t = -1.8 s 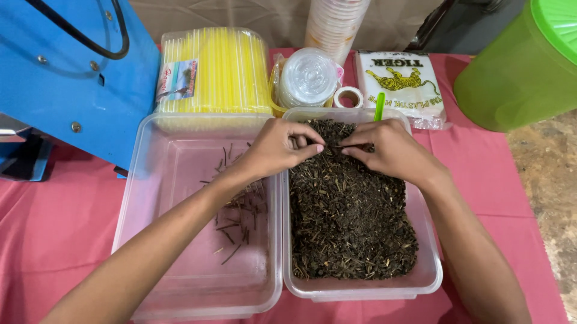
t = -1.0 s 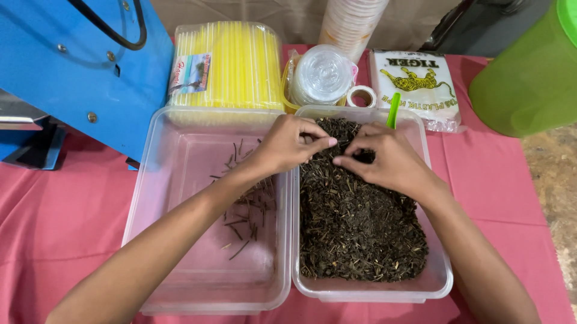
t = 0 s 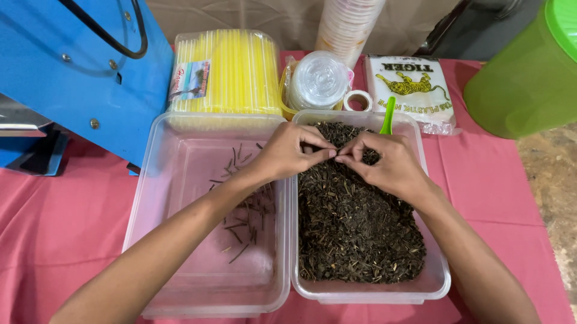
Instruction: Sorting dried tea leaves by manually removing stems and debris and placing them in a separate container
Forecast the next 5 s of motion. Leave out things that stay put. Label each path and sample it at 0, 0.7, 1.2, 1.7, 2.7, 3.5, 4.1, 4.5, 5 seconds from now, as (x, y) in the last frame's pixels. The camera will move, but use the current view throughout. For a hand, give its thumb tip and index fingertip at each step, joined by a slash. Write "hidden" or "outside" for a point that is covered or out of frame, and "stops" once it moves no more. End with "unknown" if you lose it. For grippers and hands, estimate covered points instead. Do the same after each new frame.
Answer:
small bunch of tea stems: (309, 148) (311, 136) (310, 136) (311, 136) (310, 136) (310, 136) (309, 136) (311, 139) (313, 146)
left hand: (331, 154)/(335, 149) (323, 145)/(327, 140) (322, 145)/(328, 142) (323, 145)/(329, 141) (325, 144)/(331, 140) (324, 144)/(330, 141) (322, 144)/(329, 139) (326, 144)/(331, 139) (331, 153)/(335, 148)
right hand: (345, 162)/(353, 163) (372, 124)/(367, 108) (385, 125)/(376, 119) (364, 151)/(356, 146) (351, 158)/(340, 154) (348, 159)/(343, 150) (366, 149)/(356, 147) (353, 150)/(344, 139) (348, 151)/(341, 140)

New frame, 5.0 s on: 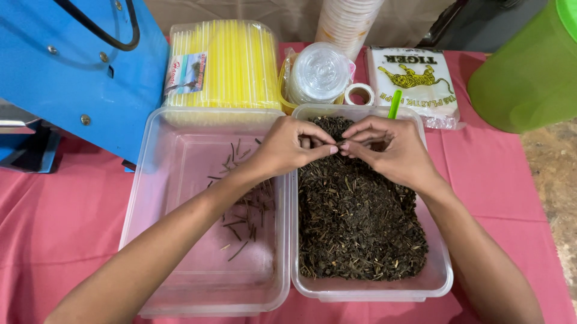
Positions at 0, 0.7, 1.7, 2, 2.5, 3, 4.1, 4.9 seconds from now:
green plastic scoop: (392, 115) (392, 115) (372, 126) (375, 119) (393, 120) (383, 126) (380, 129) (376, 120)
small bunch of tea stems: (314, 141) (313, 148) (314, 143) (312, 137) (311, 134) (309, 132) (316, 120) (317, 120)
left hand: (332, 148)/(336, 144) (333, 154)/(336, 148) (329, 148)/(335, 147) (330, 144)/(334, 140) (333, 142)/(333, 141) (327, 140)/(332, 138) (321, 125)/(325, 130) (321, 125)/(324, 132)
right hand: (350, 147)/(342, 136) (344, 149)/(337, 144) (372, 138)/(374, 130) (375, 126)/(369, 123) (393, 106)/(404, 113) (383, 119)/(388, 127) (379, 119)/(378, 103) (353, 182)/(359, 169)

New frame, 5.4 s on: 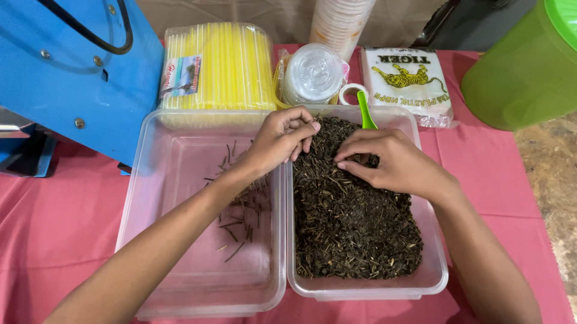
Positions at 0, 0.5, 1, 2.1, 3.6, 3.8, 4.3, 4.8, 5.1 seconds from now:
small bunch of tea stems: (312, 121) (303, 135) (306, 141) (311, 107) (315, 110) stops
left hand: (316, 124)/(318, 133) (323, 136)/(329, 135) (327, 146)/(332, 139) (310, 114)/(315, 117) (311, 117)/(316, 120) stops
right hand: (341, 169)/(335, 166) (341, 155)/(333, 151) (348, 144)/(338, 134) (316, 168)/(312, 130) (338, 141)/(329, 137) (344, 138)/(326, 126) (348, 161)/(337, 154) (328, 181)/(324, 161) (327, 151)/(317, 146)

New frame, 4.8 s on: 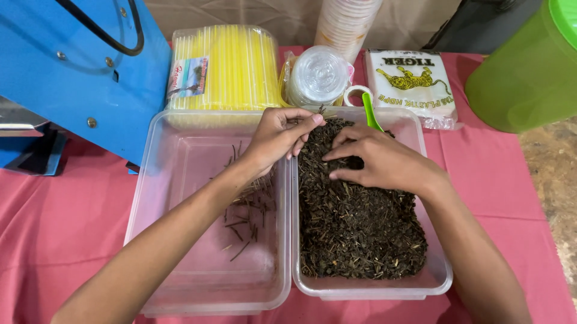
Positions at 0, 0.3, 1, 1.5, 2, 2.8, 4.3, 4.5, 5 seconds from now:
small bunch of tea stems: (322, 112) (322, 112) (322, 113) (323, 113) (322, 113) (323, 114) (316, 145) stops
left hand: (318, 120)/(323, 122) (319, 120)/(324, 122) (319, 120)/(324, 122) (321, 121)/(323, 123) (320, 121)/(323, 123) (320, 121)/(324, 123) (334, 147)/(338, 145) stops
right hand: (334, 181)/(329, 162) (333, 152)/(323, 147) (336, 173)/(314, 166) (333, 153)/(331, 150) (354, 150)/(351, 148) (351, 163)/(345, 158) (346, 150)/(339, 147) stops

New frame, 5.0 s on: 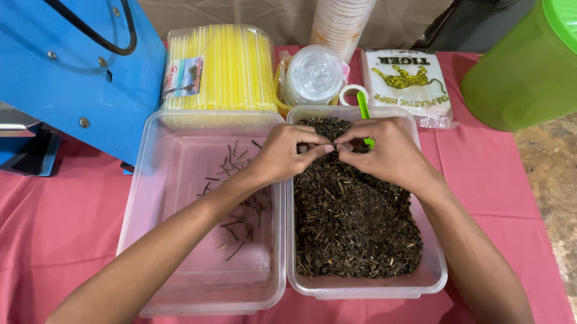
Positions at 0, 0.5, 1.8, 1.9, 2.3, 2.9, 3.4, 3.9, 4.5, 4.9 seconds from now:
small bunch of tea stems: (309, 147) (304, 137) (308, 144) (308, 145) (306, 142) (306, 137) (279, 147) (245, 151) hidden hidden
left hand: (327, 147)/(333, 143) (324, 136)/(330, 128) (326, 144)/(333, 137) (324, 146)/(332, 141) (327, 144)/(333, 142) (323, 146)/(329, 141) (290, 162)/(292, 165) (243, 161)/(256, 153) (291, 164)/(294, 153) (305, 163)/(306, 159)
right hand: (337, 151)/(335, 146) (343, 141)/(334, 125) (340, 143)/(332, 138) (341, 144)/(331, 140) (341, 144)/(329, 142) (338, 144)/(328, 135) (302, 163)/(293, 156) (270, 167)/(247, 156) (326, 171)/(328, 143) (345, 160)/(339, 154)

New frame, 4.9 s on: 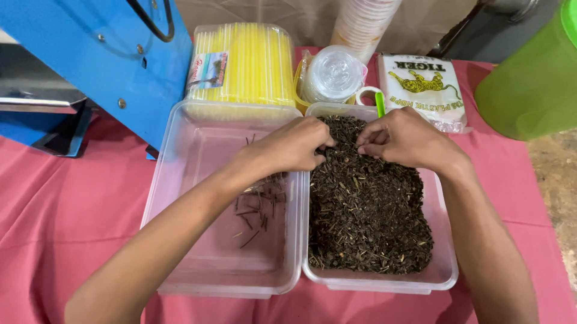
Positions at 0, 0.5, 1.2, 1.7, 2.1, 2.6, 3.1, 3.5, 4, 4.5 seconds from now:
left hand: (323, 156)/(324, 153) (358, 149)/(361, 146) (352, 139)/(356, 135) (347, 140)/(354, 133) (349, 138)/(357, 131) (348, 121)/(353, 122) (350, 133)/(356, 125) (352, 136)/(358, 118) (348, 133)/(350, 126) (344, 129)/(347, 120)
right hand: (363, 154)/(357, 149) (369, 150)/(364, 142) (368, 142)/(361, 129) (369, 143)/(361, 128) (375, 143)/(365, 131) (361, 154)/(358, 140) (369, 145)/(365, 141) (377, 131)/(375, 125) (379, 130)/(375, 124) (368, 131)/(365, 125)

